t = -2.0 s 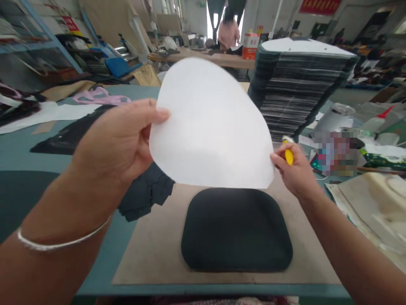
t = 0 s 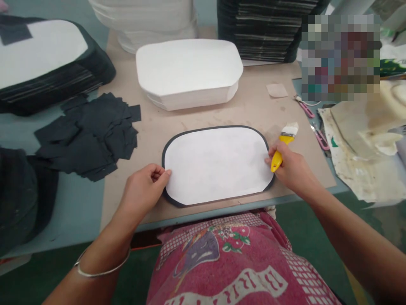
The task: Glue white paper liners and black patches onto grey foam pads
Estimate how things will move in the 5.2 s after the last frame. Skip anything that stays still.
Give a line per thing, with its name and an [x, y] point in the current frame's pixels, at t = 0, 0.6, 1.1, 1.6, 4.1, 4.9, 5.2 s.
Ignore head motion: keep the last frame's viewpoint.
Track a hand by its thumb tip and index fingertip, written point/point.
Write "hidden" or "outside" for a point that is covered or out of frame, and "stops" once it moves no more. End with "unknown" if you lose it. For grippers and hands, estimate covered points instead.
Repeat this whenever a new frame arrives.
yellow-handled glue brush: [282, 147] [287, 147] [284, 145] [271, 142] [223, 136] [241, 127] [236, 121]
white paper liner: [218, 165] [223, 165] [224, 167] [218, 167] [202, 164] stops
small black fabric patch: hidden hidden hidden hidden hidden [191, 118] [202, 118]
left hand: [172, 172]/[167, 179] [170, 172]/[169, 179] [171, 158]/[169, 161] [223, 166]/[220, 143] [75, 166]/[83, 168] [205, 142]/[201, 151] [205, 139]/[204, 145]
right hand: [269, 160]/[270, 156] [269, 163]/[274, 156] [268, 164]/[272, 158] [250, 158]/[251, 156] [205, 158]/[207, 152] [224, 138]/[229, 136] [226, 134]/[225, 131]

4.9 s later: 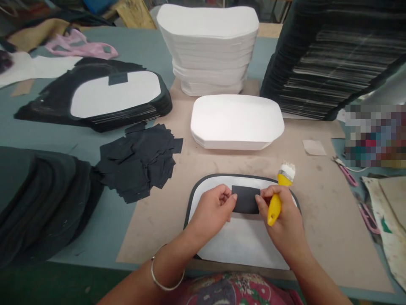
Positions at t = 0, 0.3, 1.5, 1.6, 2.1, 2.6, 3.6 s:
yellow-handled glue brush: [280, 193] [271, 177] [202, 195] [193, 197] [69, 196] [264, 199] [322, 213]
small black fabric patch: [246, 200] [247, 185] [222, 215] [220, 218] [220, 218] hidden hidden
dark grey foam pad: [22, 186] [22, 186] outside outside hidden [178, 240] [245, 221]
left hand: [238, 195]/[232, 203] [236, 185]/[233, 191] outside outside [91, 281]/[120, 270] unknown
right hand: [259, 199]/[265, 198] [258, 187]/[257, 184] unknown

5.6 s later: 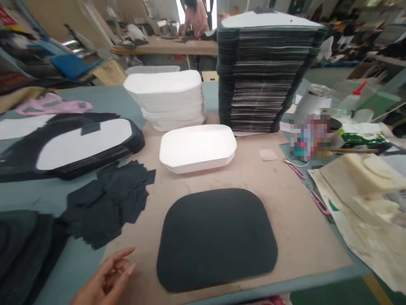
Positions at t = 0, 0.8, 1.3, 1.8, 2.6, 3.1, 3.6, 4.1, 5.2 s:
yellow-handled glue brush: hidden [180, 138] [160, 127] [163, 113] [232, 129] [192, 146] [241, 108] [263, 142] [249, 134]
left hand: [129, 263]/[126, 252] [213, 176]/[212, 161] [209, 173]/[212, 162] [211, 173]/[212, 163] [210, 160]/[206, 155] [192, 137]/[190, 132] [202, 164]/[203, 153] [203, 160]/[203, 152] [201, 155]/[202, 147]

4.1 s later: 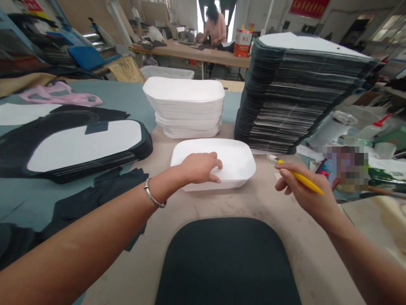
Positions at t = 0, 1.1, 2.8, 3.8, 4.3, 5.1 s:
yellow-handled glue brush: [298, 176] [279, 161] hidden [327, 281] [318, 271] [310, 262]
white paper liner: [214, 159] [215, 158] [209, 128] [233, 293] [234, 284] [228, 277]
right hand: [282, 174]/[277, 171] [265, 161]/[268, 162] [244, 190]/[245, 187] [300, 291]/[310, 290] [292, 278]/[301, 277] [293, 276]/[297, 273]

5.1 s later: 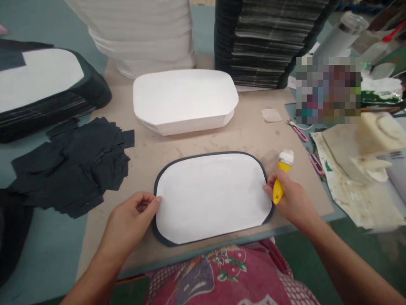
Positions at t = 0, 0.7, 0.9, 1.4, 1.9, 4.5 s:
yellow-handled glue brush: [282, 175] [286, 176] [286, 176] [284, 177] [284, 172] [213, 189]
white paper liner: [213, 197] [220, 193] [221, 195] [218, 197] [218, 196] [215, 203]
left hand: [162, 198]/[155, 204] [162, 200]/[159, 205] [162, 200]/[159, 205] [161, 197]/[155, 201] [221, 195]/[218, 171] [48, 211]/[58, 215]
right hand: [267, 187]/[270, 185] [268, 188]/[273, 183] [268, 188]/[275, 184] [266, 190]/[272, 185] [264, 186]/[265, 181] [190, 209]/[195, 197]

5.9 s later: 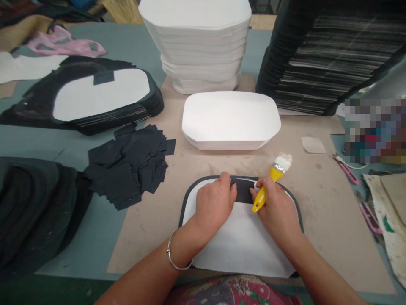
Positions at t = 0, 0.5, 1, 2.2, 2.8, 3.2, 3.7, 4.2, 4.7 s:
yellow-handled glue brush: [270, 182] [247, 193] [210, 212] [318, 229] [328, 221] [326, 217] [327, 216] [330, 236] [297, 113]
small black fabric patch: [243, 191] [240, 200] [240, 200] hidden hidden hidden hidden hidden hidden
dark grey foam pad: [19, 195] [19, 195] outside [217, 215] [242, 222] [241, 223] [240, 222] [242, 227] [241, 235]
left hand: [232, 186]/[228, 184] [37, 217]/outside outside [138, 220]/[147, 207] [189, 221]/[177, 235] [189, 222]/[177, 235] [186, 222]/[177, 229] [176, 230]/[182, 209] [235, 174]/[237, 155]

